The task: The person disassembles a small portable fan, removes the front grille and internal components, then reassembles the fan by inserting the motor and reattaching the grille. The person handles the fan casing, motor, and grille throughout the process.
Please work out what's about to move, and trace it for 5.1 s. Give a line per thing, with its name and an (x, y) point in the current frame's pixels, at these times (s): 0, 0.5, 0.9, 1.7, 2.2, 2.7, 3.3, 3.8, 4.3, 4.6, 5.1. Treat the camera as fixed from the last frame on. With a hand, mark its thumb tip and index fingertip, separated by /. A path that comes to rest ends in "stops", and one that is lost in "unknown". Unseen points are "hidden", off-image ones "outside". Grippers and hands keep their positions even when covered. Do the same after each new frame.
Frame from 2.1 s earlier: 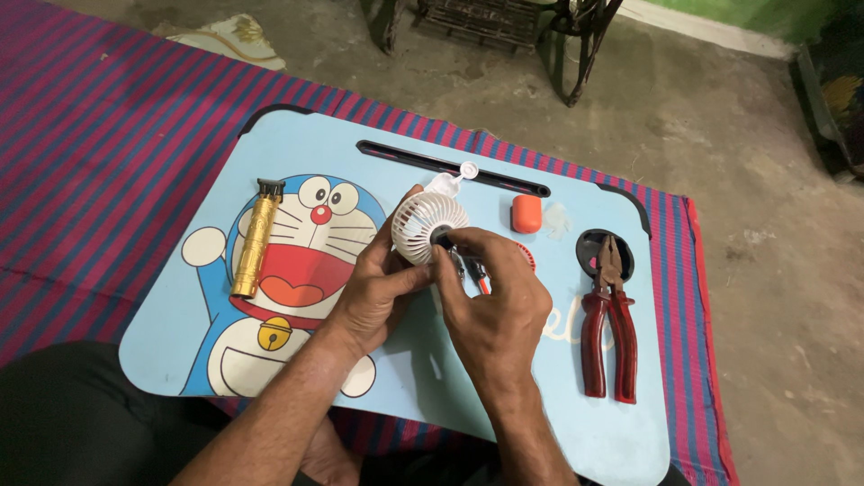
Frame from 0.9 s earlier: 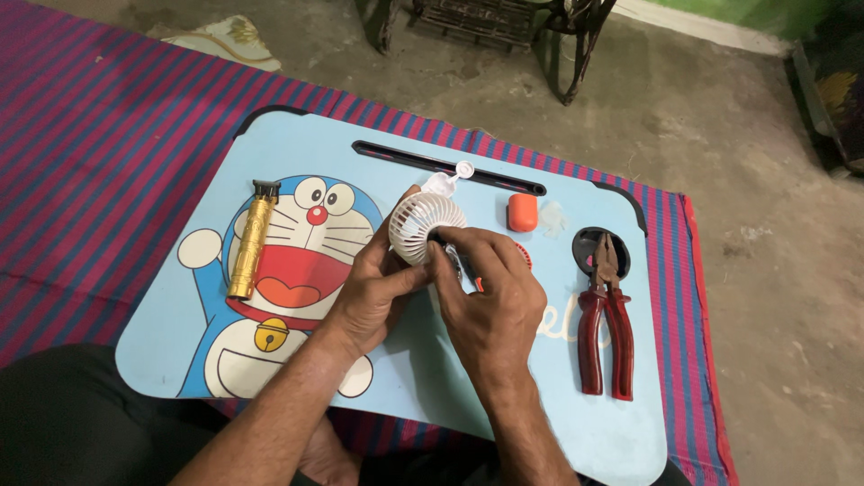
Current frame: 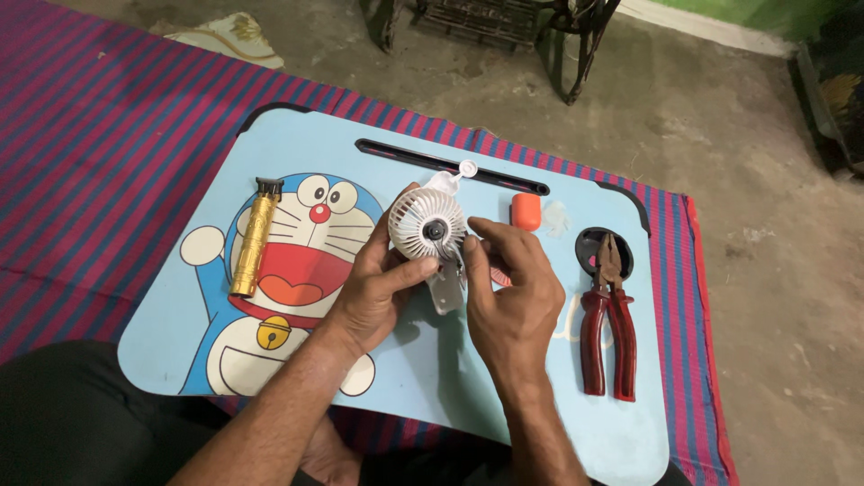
left hand: (430, 266)/(418, 192) (427, 262)/(419, 193) (420, 248)/(423, 197) (419, 250)/(422, 201) (419, 250)/(423, 207) (419, 248)/(424, 212) (423, 247)/(427, 213) (424, 254)/(429, 212) (423, 251)/(426, 213) (423, 247)/(426, 213) (422, 239)/(426, 208)
right hand: (468, 241)/(476, 224) (445, 248)/(455, 230) (443, 247)/(452, 230) (441, 247)/(465, 216) (442, 248)/(464, 219) (439, 251)/(463, 223) (435, 252)/(461, 226) (437, 251)/(463, 227) (437, 250)/(464, 226) (453, 251)/(471, 222) (439, 274)/(463, 254)

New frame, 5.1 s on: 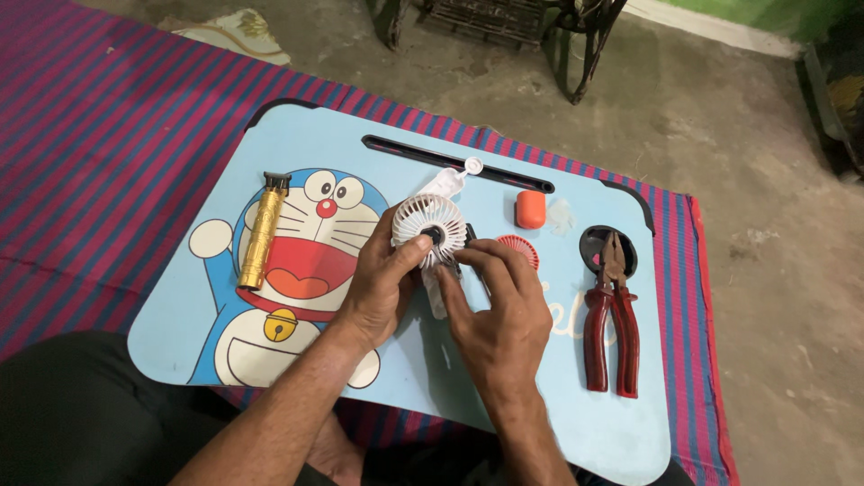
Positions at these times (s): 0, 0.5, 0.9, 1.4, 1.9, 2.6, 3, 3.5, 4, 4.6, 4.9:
right hand: (442, 272)/(465, 252) (443, 274)/(467, 254) (452, 273)/(462, 257) (448, 277)/(452, 257) (450, 273)/(457, 261) (444, 275)/(453, 268) (463, 256)/(479, 239) (445, 247)/(468, 213) stops

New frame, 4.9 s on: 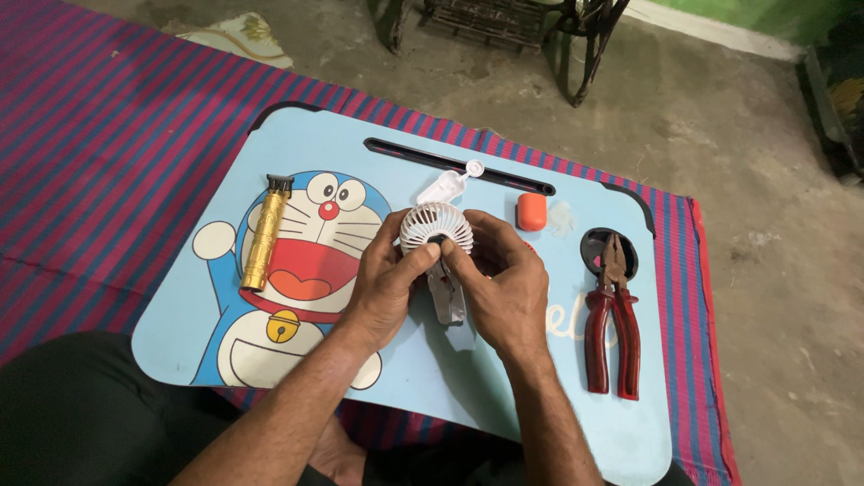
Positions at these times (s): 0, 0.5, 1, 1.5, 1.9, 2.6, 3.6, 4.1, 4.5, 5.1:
left hand: (430, 248)/(430, 216) (432, 249)/(432, 215) (429, 244)/(432, 222) (425, 235)/(429, 220) (427, 236)/(429, 219) (424, 232)/(424, 217) (441, 249)/(421, 214) stops
right hand: (447, 246)/(468, 216) (448, 246)/(470, 218) (476, 261)/(494, 234) (456, 302)/(472, 282) (454, 306)/(468, 290) (464, 300)/(475, 288) (466, 298)/(478, 284) (465, 299)/(476, 286) stops

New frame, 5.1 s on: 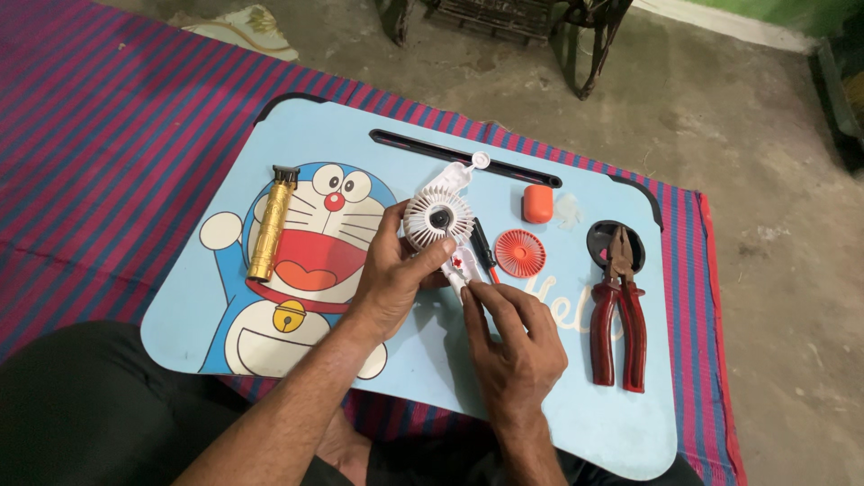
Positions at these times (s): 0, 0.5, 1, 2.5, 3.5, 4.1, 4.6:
right hand: (469, 294)/(479, 283) (471, 292)/(483, 282) (469, 295)/(481, 283) (496, 284)/(505, 269) (489, 285)/(498, 270) (485, 286)/(493, 270) (472, 289)/(491, 267)

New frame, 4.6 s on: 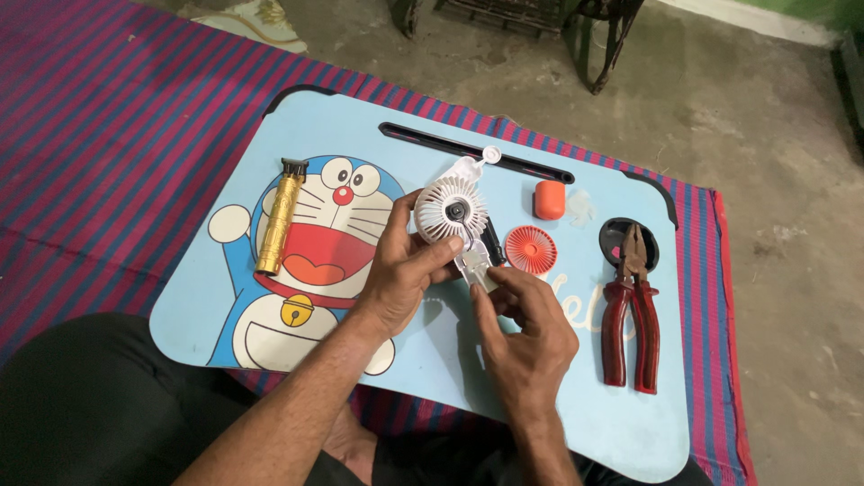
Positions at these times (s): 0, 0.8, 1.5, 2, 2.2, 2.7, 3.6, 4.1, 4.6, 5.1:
left hand: (454, 239)/(440, 196) (452, 238)/(438, 197) (451, 238)/(440, 194) (454, 249)/(441, 195) (456, 255)/(440, 196) stops

